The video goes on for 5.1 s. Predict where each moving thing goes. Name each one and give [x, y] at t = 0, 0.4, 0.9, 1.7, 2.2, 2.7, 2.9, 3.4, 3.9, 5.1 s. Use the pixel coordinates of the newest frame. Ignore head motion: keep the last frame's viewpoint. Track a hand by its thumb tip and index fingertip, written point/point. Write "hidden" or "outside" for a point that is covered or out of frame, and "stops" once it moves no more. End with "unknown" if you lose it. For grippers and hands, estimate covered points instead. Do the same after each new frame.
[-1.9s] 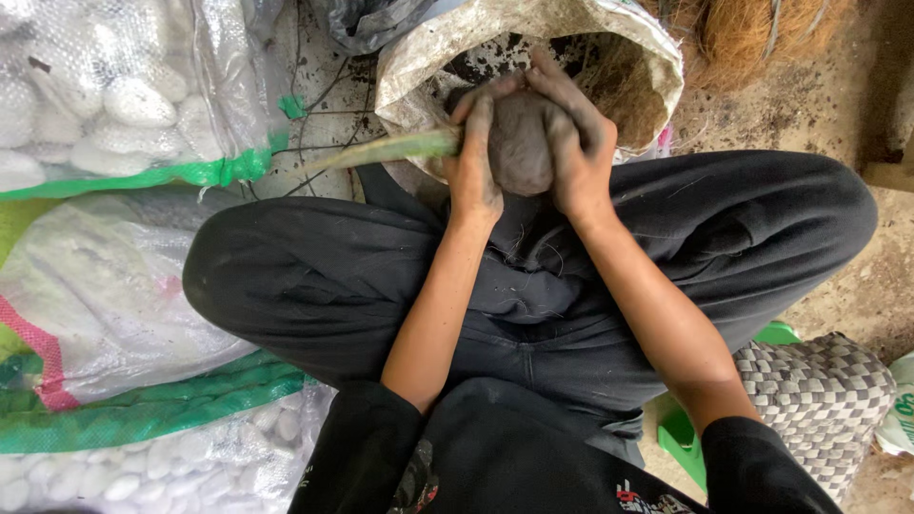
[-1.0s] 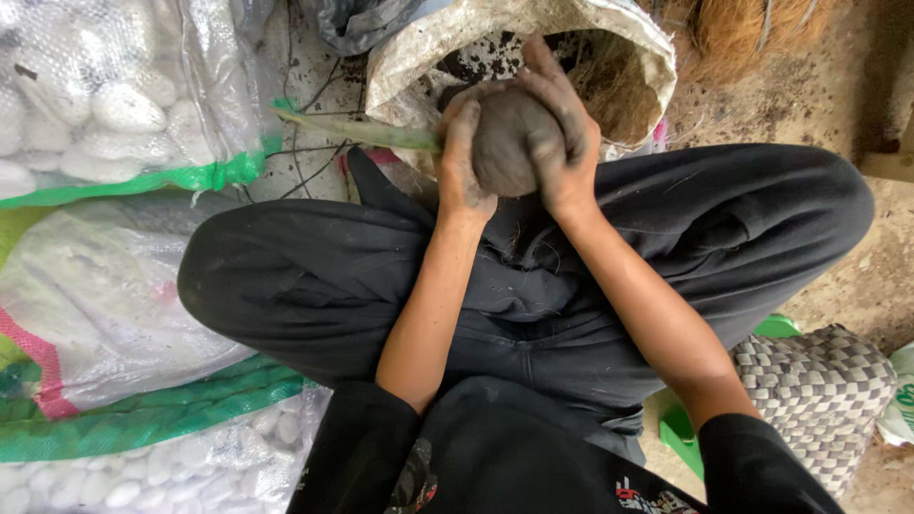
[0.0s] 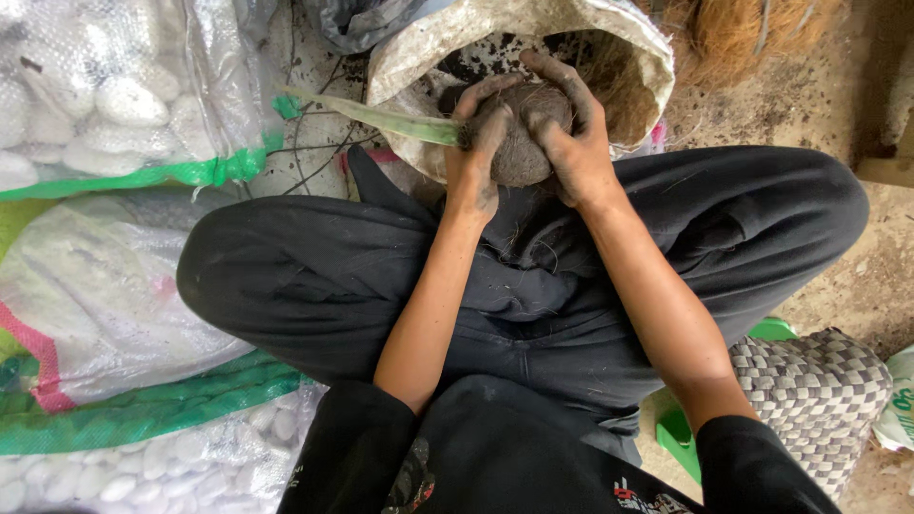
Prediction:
soil ball with a long green leaf: [523, 134] [511, 109] [483, 108] [492, 99] [541, 95] [592, 87] [608, 77] [616, 70] [616, 56] [635, 47]
left hand: [505, 114]/[505, 88] [485, 85]/[476, 37] [452, 86]/[460, 69] [459, 74]/[472, 58] [512, 54]/[520, 45] [548, 44]/[568, 34] [557, 39]/[586, 26] [578, 32]/[591, 24] [578, 32]/[589, 15] [617, 44]/outside
right hand: [528, 120]/[525, 64] [528, 81]/[523, 49] [509, 87]/[506, 29] [521, 89]/[503, 42] [572, 60]/[560, 15] [626, 54]/[599, 23] [648, 54]/outside [656, 29]/outside [666, 28]/outside [648, 59]/outside

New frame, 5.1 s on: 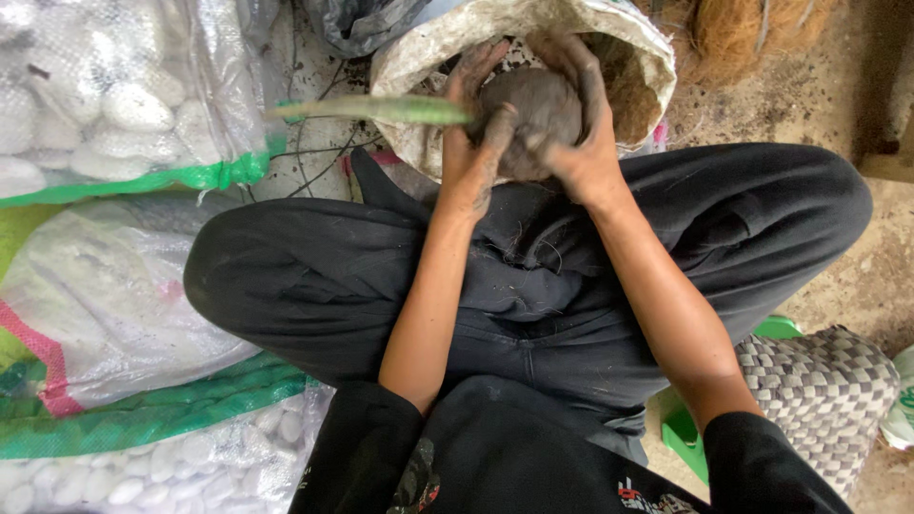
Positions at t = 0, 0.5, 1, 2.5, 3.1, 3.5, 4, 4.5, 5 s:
soil ball with a long green leaf: [528, 120] [541, 140] [506, 148] [479, 158] [471, 160] [487, 146] [402, 121] outside outside
left hand: [514, 115]/[473, 57] [504, 108]/[514, 95] [460, 127]/[485, 109] [436, 124]/[460, 107] [435, 128]/[452, 106] [451, 152]/[421, 106] [364, 109]/[356, 66] outside outside
right hand: [522, 143]/[551, 45] [561, 120]/[554, 47] [512, 155]/[521, 83] [497, 153]/[497, 81] [482, 174]/[479, 108] [541, 138]/[517, 72] [474, 86]/[471, 4] outside outside

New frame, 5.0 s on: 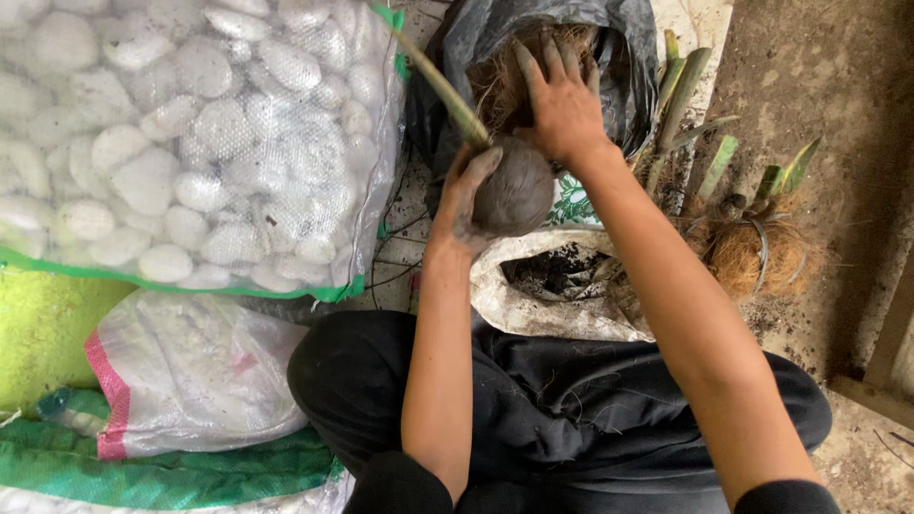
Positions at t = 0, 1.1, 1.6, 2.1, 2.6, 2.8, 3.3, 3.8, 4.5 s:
soil ball with a long green leaf: [510, 187] [469, 217] [467, 221] [503, 246] [553, 236] [541, 230] [506, 245] [521, 220] [541, 357]
orange-brown clump of coconut fiber: [521, 74] [498, 118] [494, 130] [504, 130] [522, 129] [522, 129] [490, 133] [609, 108] [805, 404]
left hand: [493, 154]/[489, 136] [456, 222]/[418, 168] [455, 230]/[415, 181] [492, 261]/[481, 172] [535, 234]/[553, 160] [524, 224]/[538, 160] [487, 241]/[497, 187] [503, 203]/[514, 162] [522, 353]/[503, 296]
right hand: [521, 132]/[522, 45] [509, 133]/[516, 79] [505, 124]/[506, 110] unknown

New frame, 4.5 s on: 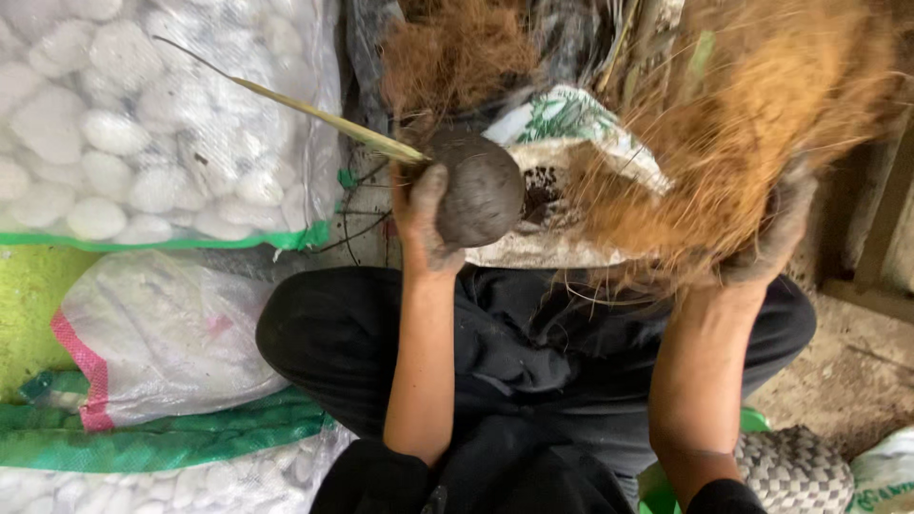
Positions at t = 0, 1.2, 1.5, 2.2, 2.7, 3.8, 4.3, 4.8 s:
soil ball with a long green leaf: [467, 188] [519, 229] [522, 231] [540, 241] [542, 236] [602, 228] [577, 255] [568, 249]
orange-brown clump of coconut fiber: [735, 143] [540, 243] [548, 252] [540, 258] [551, 258] [649, 231] [604, 243] [599, 235]
left hand: [439, 175]/[421, 129] [500, 217]/[496, 183] [522, 226]/[497, 180] [534, 237]/[518, 183] [536, 247]/[513, 182] [493, 229]/[466, 179] [568, 324]/[541, 205] [570, 301]/[528, 200]
right hand: [791, 177]/[786, 114] [567, 256]/[568, 212] [590, 260]/[590, 209] [544, 278]/[559, 225] [567, 264]/[576, 237] [651, 251]/[622, 194] [650, 234]/[596, 198] [655, 249]/[632, 200]

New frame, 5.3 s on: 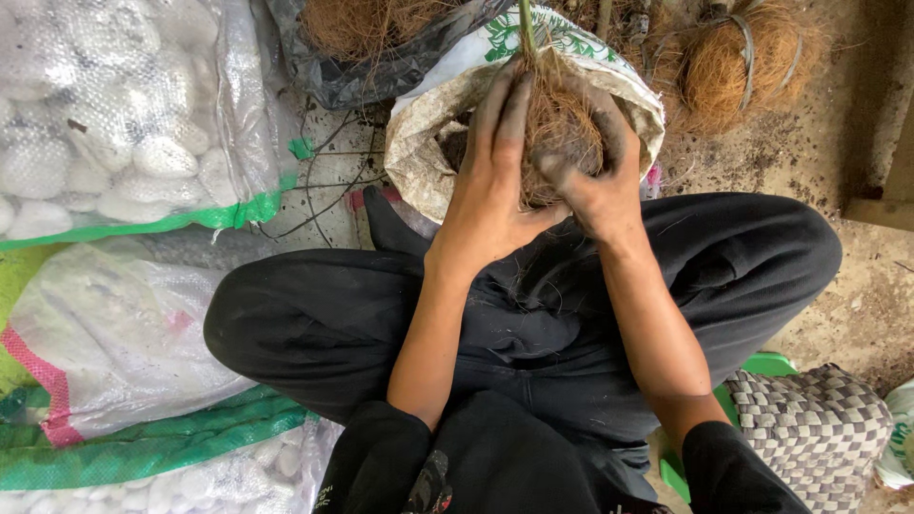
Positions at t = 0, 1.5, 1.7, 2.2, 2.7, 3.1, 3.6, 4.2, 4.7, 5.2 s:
soil ball with a long green leaf: [550, 143] [334, 134] [306, 110] [272, 107] [321, 87] [441, 103] [468, 124] [521, 155] [522, 160] [501, 151]
orange-brown clump of coconut fiber: [557, 128] [300, 121] [276, 99] [236, 95] [289, 65] [401, 84] [448, 109] hidden hidden hidden
brown clump of coconut fiber: [364, 23] [364, 23] [364, 23] outside outside [527, 73] [606, 132] [535, 154] [530, 164] [504, 156]
left hand: [570, 210]/[520, 83] [257, 65]/[290, 30] [222, 53]/[250, 19] [211, 72]/[230, 30] [272, 103]/[281, 40] [411, 111]/[409, 52] [464, 129]/[450, 91] [458, 168]/[478, 125] [486, 192]/[482, 104] [494, 163]/[467, 88]
right hand: [545, 166]/[566, 84] outside outside outside outside [560, 128]/[563, 59] [595, 238]/[574, 164] [587, 131]/[627, 64] [641, 120]/[568, 93] [497, 159]/[544, 85]

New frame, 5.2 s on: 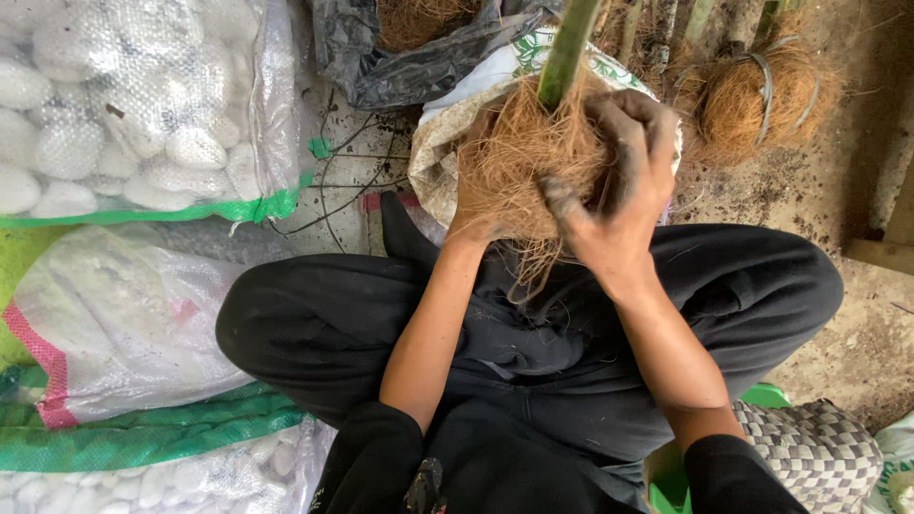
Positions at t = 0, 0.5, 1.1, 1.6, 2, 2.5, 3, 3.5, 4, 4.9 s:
soil ball with a long green leaf: [543, 164] [555, 141] [529, 150] [553, 166] [568, 143] [524, 136] [566, 124] [512, 122] [355, 81] [307, 5]
brown clump of coconut fiber: [540, 168] [555, 143] [530, 154] [556, 172] [568, 146] [523, 139] [565, 129] [505, 122] [343, 76] outside
left hand: [531, 175]/[508, 97] [499, 171]/[506, 74] [564, 213]/[412, 132] [548, 194]/[546, 112] [535, 182]/[509, 97] [479, 159]/[452, 102] [450, 213]/[336, 130] [451, 151]/[494, 107] [273, 43]/outside outside
right hand: [545, 172]/[601, 100] [549, 216]/[594, 77] [517, 200]/[565, 97] [533, 235]/[613, 94] [572, 188]/[630, 92] [519, 224]/[593, 97] [547, 208]/[683, 98] [486, 229]/[613, 125] outside outside

